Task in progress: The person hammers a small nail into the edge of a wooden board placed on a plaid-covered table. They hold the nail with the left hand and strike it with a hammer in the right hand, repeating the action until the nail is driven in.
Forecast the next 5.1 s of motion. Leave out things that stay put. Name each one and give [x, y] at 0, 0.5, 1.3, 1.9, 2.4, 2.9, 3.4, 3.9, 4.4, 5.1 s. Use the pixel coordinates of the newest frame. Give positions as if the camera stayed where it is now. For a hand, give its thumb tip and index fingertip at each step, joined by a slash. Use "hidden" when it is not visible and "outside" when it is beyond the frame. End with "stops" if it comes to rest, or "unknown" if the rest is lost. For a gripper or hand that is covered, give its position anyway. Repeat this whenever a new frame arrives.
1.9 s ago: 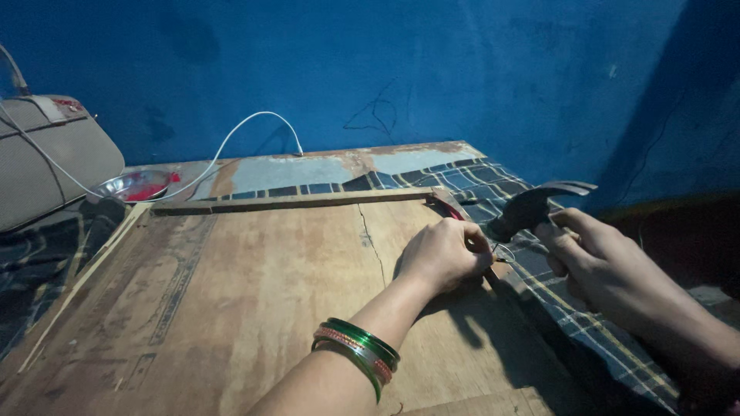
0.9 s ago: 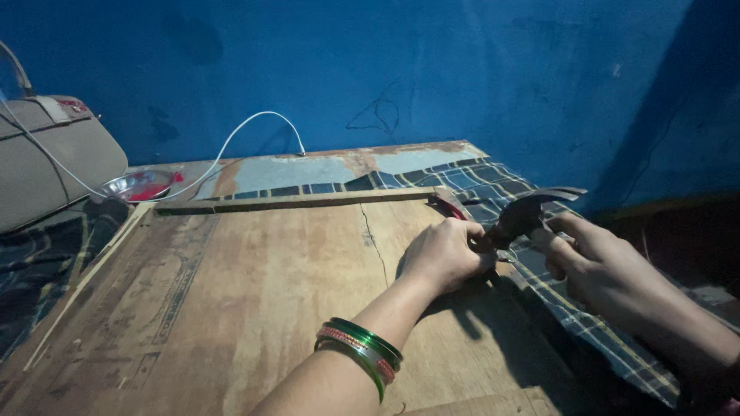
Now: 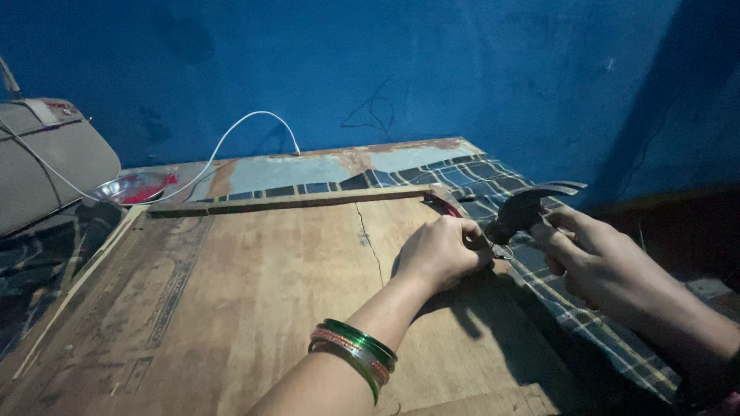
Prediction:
right hand: [550, 233]/[553, 246] [554, 228]/[551, 234] [552, 232]/[546, 228] [550, 230]/[550, 235] [546, 231]/[543, 240] [544, 228]/[544, 238] [544, 225]/[540, 225] [550, 233]/[547, 237] [545, 234]/[537, 234] [548, 231]/[541, 232]

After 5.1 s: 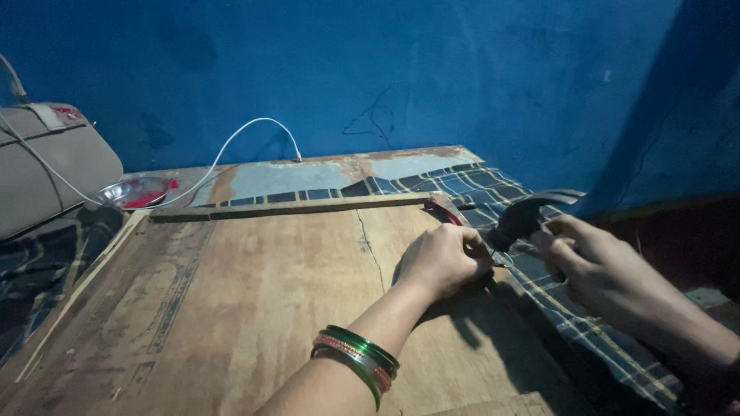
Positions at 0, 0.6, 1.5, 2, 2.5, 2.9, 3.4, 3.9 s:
claw hammer: [536, 225] [535, 225] [530, 229] [521, 233] stops
right hand: [549, 241]/[541, 242] [548, 242]/[547, 245] [536, 242]/[556, 235] [535, 230]/[538, 219] [507, 254]/[507, 246] [510, 254]/[509, 246] [513, 259]/[511, 251] [508, 254]/[509, 249]

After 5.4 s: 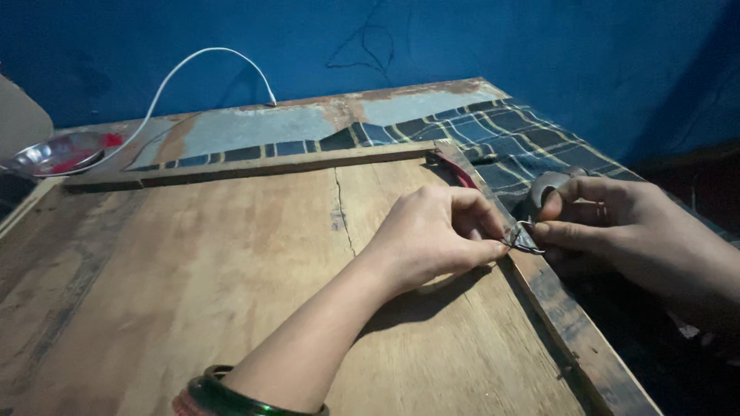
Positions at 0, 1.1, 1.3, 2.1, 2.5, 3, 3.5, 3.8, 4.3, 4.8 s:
left hand: [497, 251]/[496, 239] [507, 252]/[503, 245] [508, 252]/[503, 246] [507, 250]/[506, 246] [508, 255]/[502, 247] [511, 255]/[511, 238] [498, 261]/[510, 233] [516, 251]/[516, 239] [513, 250]/[513, 240] [514, 252]/[510, 240]
right hand: [545, 228]/[548, 225] [547, 231]/[548, 228] [545, 235]/[543, 234] [540, 236]/[542, 232] [543, 239]/[548, 234] [548, 239]/[549, 239] [539, 239]/[548, 239] [545, 238]/[551, 235] [542, 238]/[549, 235] [531, 233]/[538, 241]

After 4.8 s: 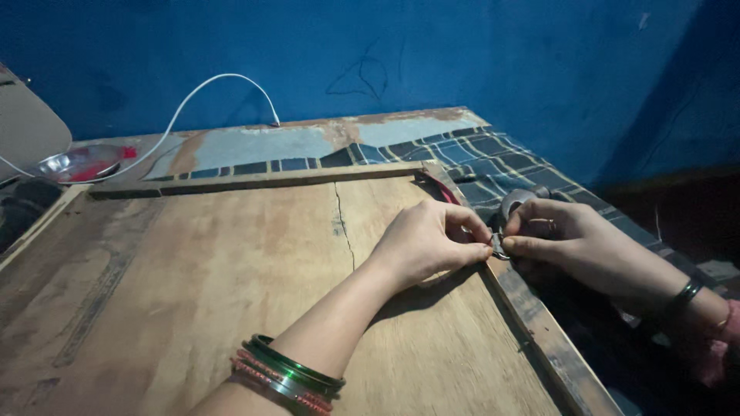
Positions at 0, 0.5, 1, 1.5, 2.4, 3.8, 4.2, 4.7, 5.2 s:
claw hammer: [524, 208] [524, 208] [531, 216] [548, 190] [544, 189] [542, 198] [552, 188] [544, 198] [547, 195]
right hand: [501, 238]/[507, 246] [549, 217]/[556, 202] [533, 228]/[547, 215] [549, 198]/[557, 214] [557, 202]/[568, 242] [547, 212]/[558, 245] [561, 203]/[567, 240] [549, 205]/[561, 246] [552, 204]/[559, 239]

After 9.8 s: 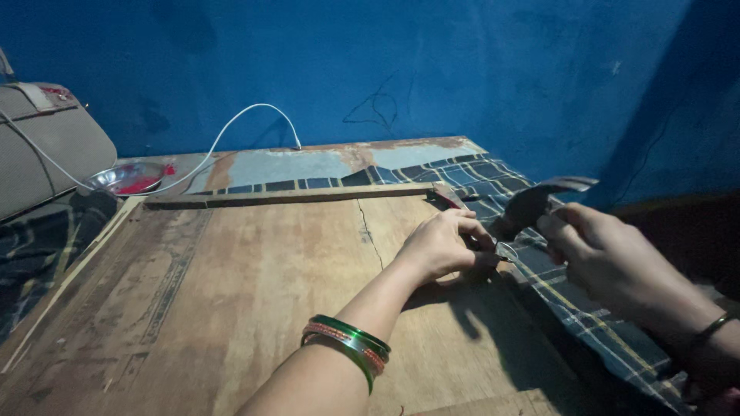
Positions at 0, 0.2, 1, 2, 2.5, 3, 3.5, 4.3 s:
left hand: [493, 264]/[489, 246] [490, 268]/[490, 245] [471, 269]/[472, 202] [464, 275]/[469, 205] [464, 278]/[470, 208] [462, 282]/[469, 214] [461, 278]/[465, 209] [481, 248]/[489, 228]
right hand: [543, 222]/[551, 249] [557, 219]/[555, 238] [549, 220]/[547, 242] [554, 219]/[549, 237] [556, 220]/[551, 242] [549, 225]/[549, 247] [558, 217]/[562, 243] [551, 218]/[555, 244]

